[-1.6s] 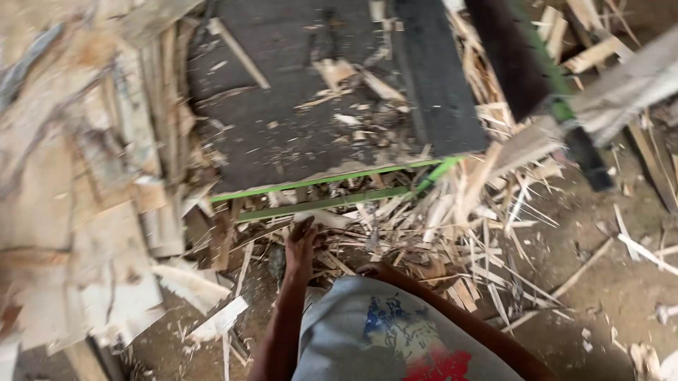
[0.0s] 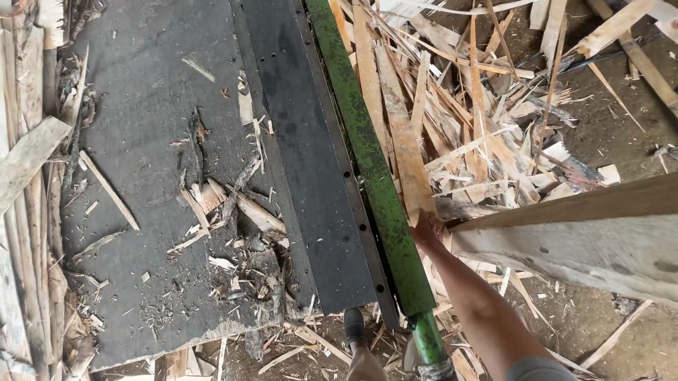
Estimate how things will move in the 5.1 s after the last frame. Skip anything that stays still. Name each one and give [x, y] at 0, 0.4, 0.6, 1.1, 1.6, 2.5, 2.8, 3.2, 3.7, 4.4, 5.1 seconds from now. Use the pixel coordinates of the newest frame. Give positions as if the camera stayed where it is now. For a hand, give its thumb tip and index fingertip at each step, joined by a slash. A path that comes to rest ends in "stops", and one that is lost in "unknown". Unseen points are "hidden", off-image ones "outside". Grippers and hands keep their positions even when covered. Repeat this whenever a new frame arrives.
narrow orange veneer strip: [404, 143] [400, 136] [414, 135] [416, 156] [432, 155] [277, 215] [320, 188] [338, 166] [344, 152] [344, 166] [338, 167]
green cutter blade lever: [373, 175] [373, 175] [373, 175] [373, 175] [373, 175] [373, 175] [373, 175] [385, 159] [385, 170] [387, 187] [381, 190]
right hand: [408, 226]/[420, 205] [423, 217]/[426, 207] [421, 203]/[424, 189] [389, 230]/[393, 218] [432, 217]/[432, 212] [325, 321]/[310, 280] [444, 341]/[457, 297] outside/[459, 324] [424, 369]/[441, 318] [421, 363]/[433, 319] [424, 370]/[434, 323]

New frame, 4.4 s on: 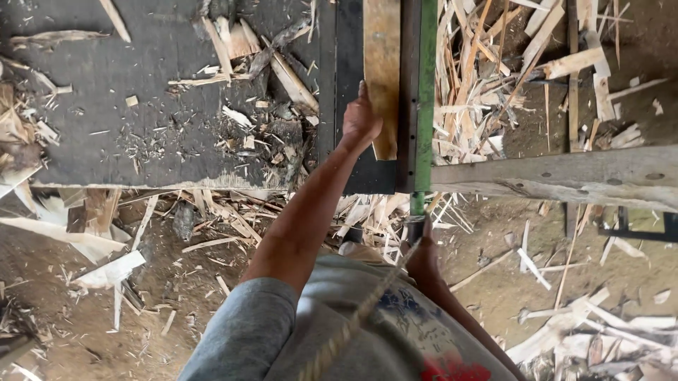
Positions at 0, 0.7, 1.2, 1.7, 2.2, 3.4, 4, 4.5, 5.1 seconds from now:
narrow orange veneer strip: [381, 58] [381, 56] [374, 72] [358, 113] [352, 106] [296, 113] [296, 43] [271, 60] [209, 189]
green cutter blade lever: [423, 90] [423, 89] [438, 95] [445, 95] [445, 95] [449, 75] [464, 33] [417, 40] [408, 64]
left hand: [364, 118]/[356, 82] [367, 123]/[362, 108] [355, 131]/[357, 121] [348, 189]/[348, 180] [351, 167]/[342, 164] [248, 168]/[245, 157] [257, 55]/[245, 27] [241, 89]/[233, 76] [234, 185]/[239, 179]
right hand: [407, 246]/[427, 213] [411, 250]/[433, 214] [416, 250]/[438, 220] [383, 200]/[382, 189] [391, 179]/[386, 181] [428, 249]/[447, 213] [446, 229]/[465, 195] [407, 218]/[422, 201] [434, 246]/[414, 233]

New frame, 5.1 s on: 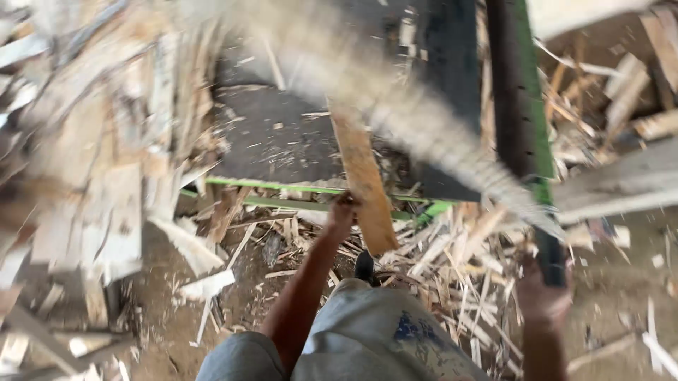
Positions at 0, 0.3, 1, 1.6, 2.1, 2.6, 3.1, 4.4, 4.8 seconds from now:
narrow orange veneer strip: [360, 175] [347, 186] [118, 146] outside stops
green cutter blade lever: [522, 95] [550, 68] hidden hidden hidden hidden hidden hidden hidden
mottled narrow veneer strip: hidden hidden [181, 97] [181, 97] [181, 97] [197, 97] [205, 103] [239, 83] [239, 83]
left hand: [359, 197]/[363, 193] [367, 228]/[366, 215] [65, 220]/[86, 205] [205, 206]/[179, 199] [188, 207]/[164, 207] [203, 205]/[177, 202] [181, 195]/[161, 198] [132, 214]/[139, 214] [117, 208]/[125, 208]
right hand: [545, 255]/[522, 246] [407, 264]/[404, 253] [104, 182]/[100, 165] [244, 198]/[247, 191] [251, 170]/[257, 166] [238, 160]/[257, 150] [235, 155]/[247, 151] [132, 185]/[151, 182] [141, 166]/[164, 163]

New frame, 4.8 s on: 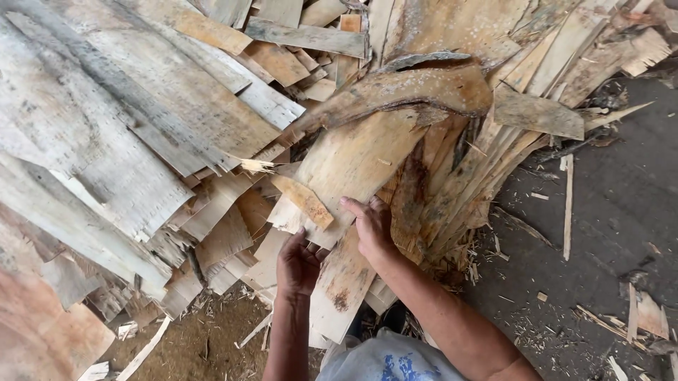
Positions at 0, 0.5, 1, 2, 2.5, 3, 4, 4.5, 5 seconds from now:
wide tan veneer sheet: [366, 153] [379, 178] [417, 192] [416, 179] [416, 165] [416, 161] [406, 163] [425, 153] [439, 125]
curved jagged orange veneer piece: [397, 93] [397, 93] [408, 126] outside [578, 201] stops
gray bark-edged strip: [424, 60] [424, 60] [424, 60] [424, 60] [424, 60] [423, 109] [491, 218] [633, 218] hidden
small pointed veneer scrap: [303, 201] [295, 224] [330, 251] [339, 227] [359, 212] stops
left hand: [303, 233]/[306, 234] [308, 261]/[320, 258] [364, 308]/[364, 303] [355, 289]/[357, 282] [364, 315]/[370, 300] [358, 299]/[344, 296] [329, 290]/[331, 302] [330, 266]/[344, 266] [331, 225]/[339, 213]
right hand: [347, 201]/[355, 199] [368, 261]/[371, 255] [342, 202]/[361, 151] outside/[669, 271] [393, 175]/[434, 161] [405, 161]/[416, 145] [453, 263]/[482, 262] [548, 279]/[568, 265] outside

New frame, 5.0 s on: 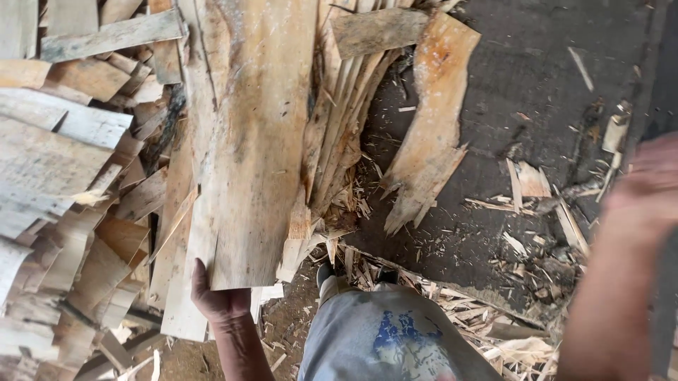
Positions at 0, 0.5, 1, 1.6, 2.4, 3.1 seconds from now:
wide tan veneer sheet: [260, 106] [234, 127] [191, 134] [179, 119] [169, 97] [292, 112]
left hand: [196, 261]/[212, 239] [157, 291]/[164, 262] [78, 292]/[86, 258] [59, 274]/[66, 238] [77, 270]/[82, 232] unknown
right hand: [674, 164]/[633, 151] [339, 200]/[343, 186] [310, 200]/[320, 187] [296, 160]/[308, 130] [307, 123]/[311, 98] [298, 89]/[297, 76]

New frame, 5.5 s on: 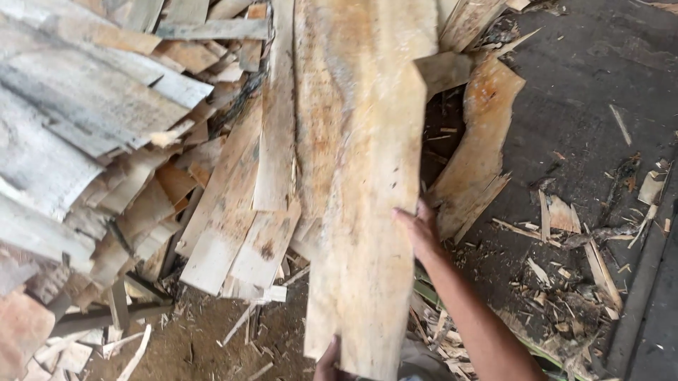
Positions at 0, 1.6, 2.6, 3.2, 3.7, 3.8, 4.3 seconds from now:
wide tan veneer sheet: [376, 159] [628, 320] [645, 324] [675, 327] [656, 300] [660, 299] [655, 280]
right hand: [394, 211]/[399, 198] outside outside outside outside outside outside

